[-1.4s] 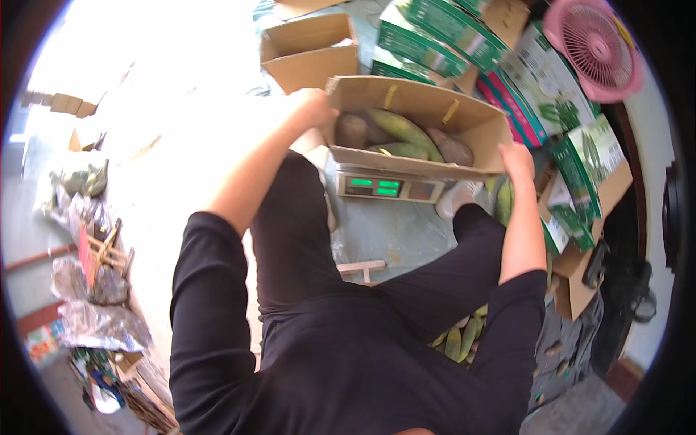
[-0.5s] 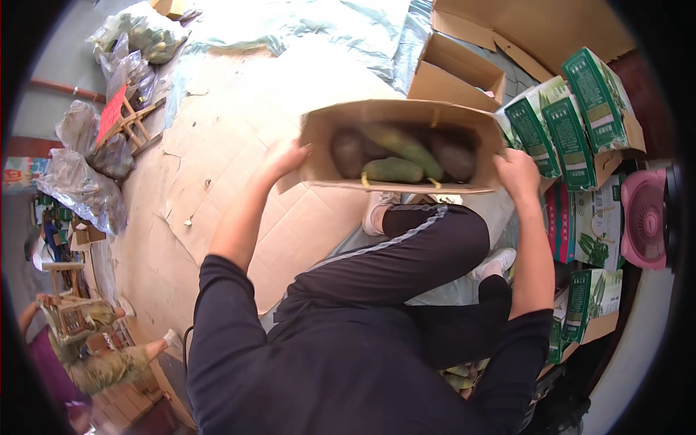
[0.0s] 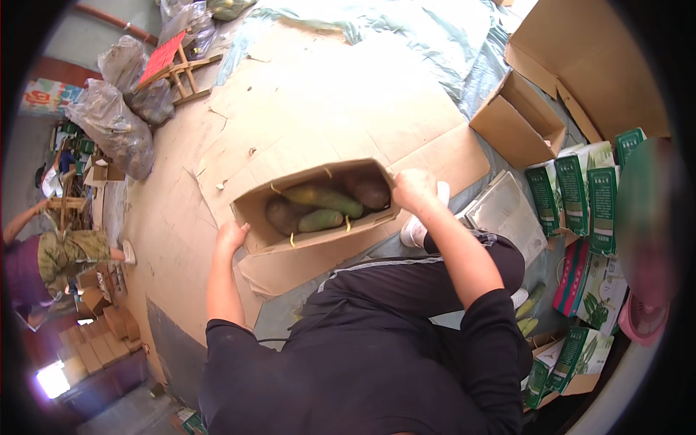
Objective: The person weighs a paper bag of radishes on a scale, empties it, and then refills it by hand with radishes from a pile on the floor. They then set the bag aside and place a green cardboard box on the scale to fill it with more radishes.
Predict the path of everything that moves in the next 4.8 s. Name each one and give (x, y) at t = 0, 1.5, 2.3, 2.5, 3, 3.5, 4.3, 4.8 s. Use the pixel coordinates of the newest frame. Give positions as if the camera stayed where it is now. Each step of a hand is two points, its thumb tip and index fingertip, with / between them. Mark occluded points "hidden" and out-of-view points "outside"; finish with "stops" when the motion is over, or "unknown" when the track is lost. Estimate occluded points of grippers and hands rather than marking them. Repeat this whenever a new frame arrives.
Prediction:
green cardboard box with rope handles: (315, 207) (324, 210) (292, 268) (292, 268) hidden hidden hidden hidden
green cardboard box with rope handles: (629, 147) (629, 147) (629, 147) (629, 147) (658, 225) (650, 211) (624, 184) (574, 243)
left hand: (248, 225)/(238, 229) (364, 215)/(361, 193) (304, 235)/(307, 226) (390, 175)/(393, 162) (639, 219)/(653, 199) (641, 195)/(649, 188) (629, 112)/(635, 110) (567, 129)/(567, 130)
right hand: (403, 189)/(403, 187) (524, 285)/(527, 281) (515, 277)/(520, 270) (517, 280)/(522, 273) (523, 289)/(528, 282) (527, 293)/(532, 290) (554, 286)/(569, 284) (559, 307)/(574, 298)

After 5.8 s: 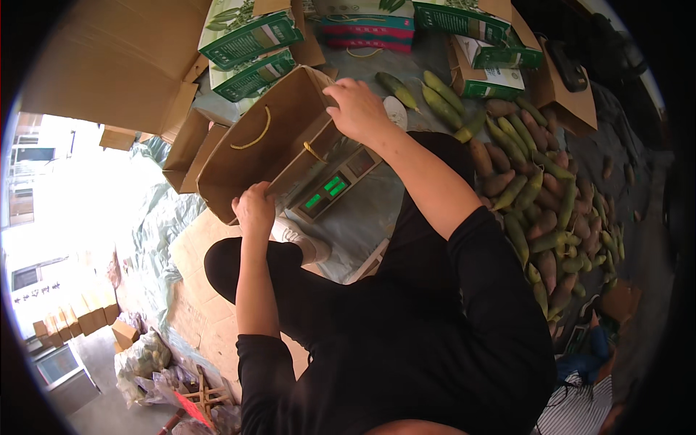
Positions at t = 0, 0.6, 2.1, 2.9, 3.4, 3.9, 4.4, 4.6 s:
green cardboard box with rope handles: (272, 145) (288, 141) (284, 137) (275, 147) (287, 140) (278, 143) (288, 136) (280, 138)
green radish: hidden hidden (503, 159) (320, 120) stops
green radish: hidden hidden hidden hidden (458, 271) (452, 270) (459, 246) (462, 235)
left hand: (273, 198)/(267, 185) (273, 190)/(267, 180) (282, 189)/(278, 179) (281, 193)/(277, 182) (279, 185)/(272, 176) (271, 195)/(264, 184) (284, 187)/(281, 177) (281, 191)/(280, 184)
right hand: (331, 110)/(330, 94) (362, 92)/(358, 76) (530, 177)/(529, 169) (318, 115)/(316, 105) (470, 202)/(473, 198) (445, 272)/(460, 260) (450, 266)/(455, 259) (452, 241)/(459, 231)

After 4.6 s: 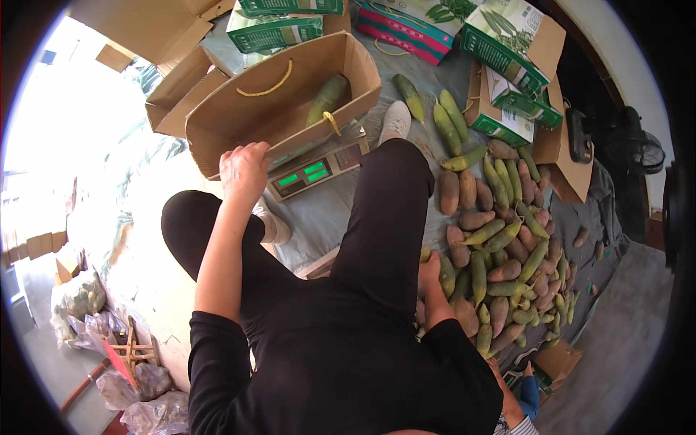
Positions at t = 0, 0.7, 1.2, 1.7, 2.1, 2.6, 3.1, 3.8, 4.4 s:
green radish: (425, 258) (401, 54) (288, 89) (290, 115) stops
green radish: (485, 232) (485, 232) (485, 232) (485, 232) (485, 232) (485, 232) (485, 232) (485, 232) (497, 219)
left hand: (265, 160)/(266, 152) (268, 157)/(266, 155) (268, 163)/(266, 155) (262, 161)/(260, 150) (257, 162)/(253, 154) (251, 165)/(249, 157) (264, 162)/(265, 151) (257, 164)/(255, 155) (267, 164)/(266, 155)
right hand: (413, 260)/(424, 252) (400, 58)/(428, 26) (290, 74)/(313, 58) (476, 140)/(481, 135) (463, 239)/(461, 247) (458, 238)/(457, 242) (531, 207)/(526, 207) (456, 244)/(455, 250) (495, 229)/(493, 228)

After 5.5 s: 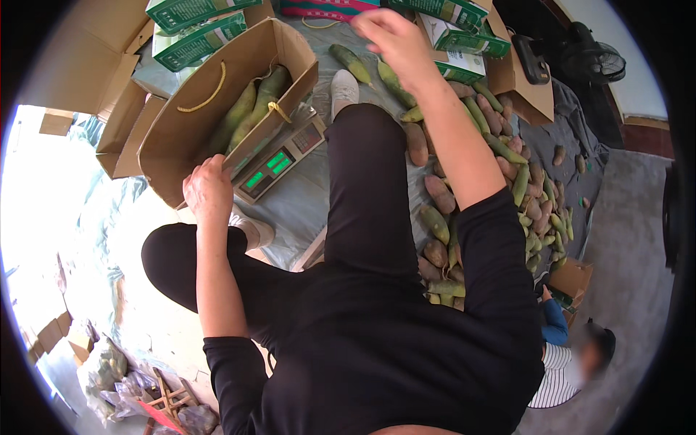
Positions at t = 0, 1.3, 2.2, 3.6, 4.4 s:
reddish-brown sweet potato: (415, 144) (392, 148) (306, 35) (212, 161) (212, 161)
green radish: (350, 63) (350, 63) hidden (355, 75) (401, 77)
right hand: (365, 22)/(356, 22) (386, 167)/(400, 152) (330, 50)/(315, 22) (365, 91)/(375, 85) (414, 50)/(415, 40)

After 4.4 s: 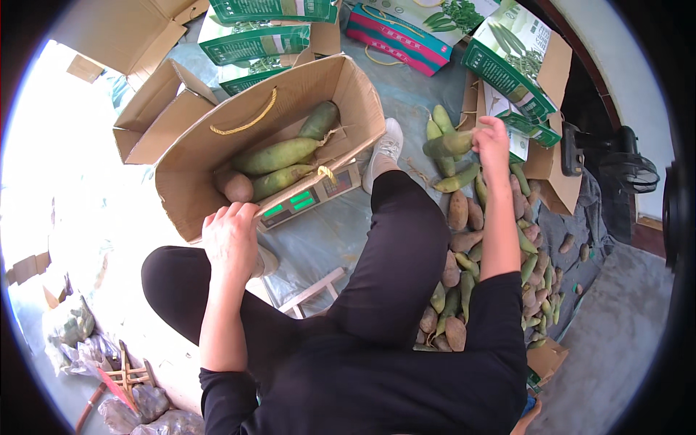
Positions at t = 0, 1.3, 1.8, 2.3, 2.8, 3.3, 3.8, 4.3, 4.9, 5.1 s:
green radish: (448, 145) (315, 155) stops
green radish: (457, 178) (457, 178) (457, 178) (460, 178) (466, 178) (490, 171) (295, 86) (251, 147) stops
left hand: (256, 217)/(255, 212) (251, 218)/(250, 211) (246, 222)/(248, 214) (250, 221)/(250, 214) (251, 222)/(252, 214) (254, 217)/(252, 212) (252, 218)/(249, 209) (249, 215)/(246, 206) (245, 215)/(240, 209) (244, 216)/(241, 212)
right hand: (476, 131)/(479, 120) (460, 151)/(460, 145) (430, 196)/(428, 191) (431, 192)/(428, 190) (444, 184)/(444, 182) (519, 152)/(516, 144) (412, 17)/outside (466, 171)/(466, 163) (453, 214)/(469, 205) (444, 213)/(466, 201)

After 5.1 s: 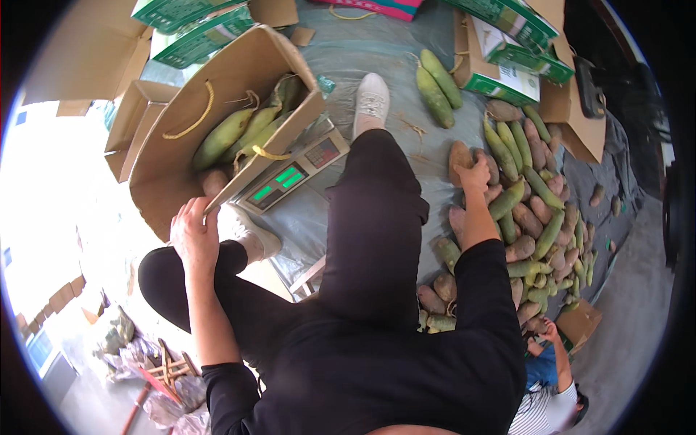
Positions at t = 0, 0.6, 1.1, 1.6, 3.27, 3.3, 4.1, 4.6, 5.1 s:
reddish-brown sweet potato: (460, 163) (442, 160) (369, 33) (259, 102) stops
reddish-brown sweet potato: (458, 223) (458, 223) (458, 223) (458, 223) (458, 222) (457, 220) (448, 125) (197, 132) (213, 168)
left hand: (214, 208)/(211, 205) (217, 207)/(214, 202) (222, 204)/(219, 197) (221, 201)/(215, 189) (152, 218)/(137, 197) (152, 218)/(137, 197) (171, 215)/(146, 189) (173, 213)/(146, 189) (168, 207)/(143, 187)
right hand: (454, 169)/(479, 153) (435, 164)/(448, 159) (358, 79)/outside (440, 121)/(446, 98) (453, 236)/(471, 214) (453, 236)/(471, 214) (443, 144)/(467, 101) (224, 147)/(196, 104) (272, 48)/(280, 16)

